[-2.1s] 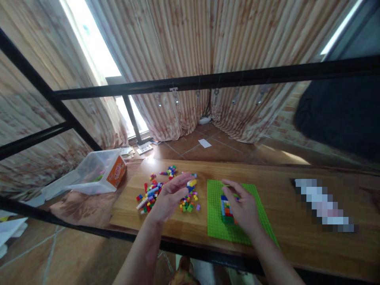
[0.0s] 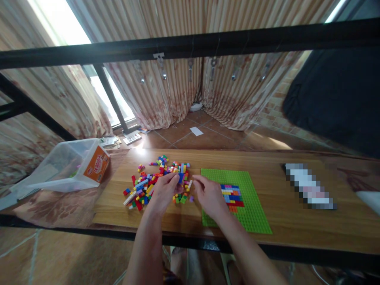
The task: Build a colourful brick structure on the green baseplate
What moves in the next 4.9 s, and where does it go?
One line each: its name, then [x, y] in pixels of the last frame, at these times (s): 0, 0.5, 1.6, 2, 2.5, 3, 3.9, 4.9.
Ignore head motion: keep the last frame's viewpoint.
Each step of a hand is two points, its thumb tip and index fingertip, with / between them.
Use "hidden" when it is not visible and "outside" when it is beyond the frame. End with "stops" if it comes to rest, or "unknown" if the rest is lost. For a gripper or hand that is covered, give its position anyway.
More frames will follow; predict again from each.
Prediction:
dark blue brick: [180, 179] [218, 181] [220, 188] [220, 188] [245, 187] [239, 189] [238, 190] [237, 185]
left hand: [185, 175]/[183, 182] [216, 175]/[216, 186] [213, 187]/[220, 185] [213, 187]/[220, 187] [214, 187]/[219, 186] [214, 187]/[219, 188] [214, 188]/[219, 192] [218, 189]/[218, 186]
right hand: [195, 182]/[190, 177] [221, 183]/[216, 178] [219, 194]/[218, 184] [221, 192]/[218, 185] [246, 192]/[243, 184] [239, 194]/[237, 186] [238, 196]/[235, 188] [234, 187]/[231, 185]

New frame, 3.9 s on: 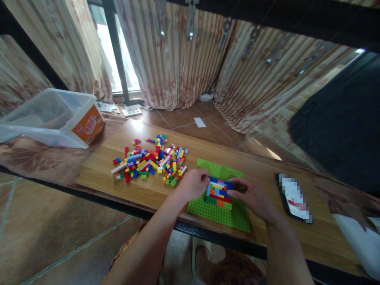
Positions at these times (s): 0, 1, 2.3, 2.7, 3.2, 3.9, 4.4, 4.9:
left hand: [207, 179]/[210, 184] [210, 180]/[211, 178] [212, 181]/[208, 174] [210, 183]/[211, 178] [211, 181]/[211, 178] [168, 160]/[172, 158] [166, 159]/[169, 158] [202, 162]/[201, 159]
right hand: [228, 191]/[226, 184] [226, 183]/[223, 180] [227, 176]/[223, 180] [229, 175]/[225, 185] [231, 173]/[225, 175] [222, 179]/[220, 176] [222, 178]/[220, 177] [230, 174]/[225, 174]

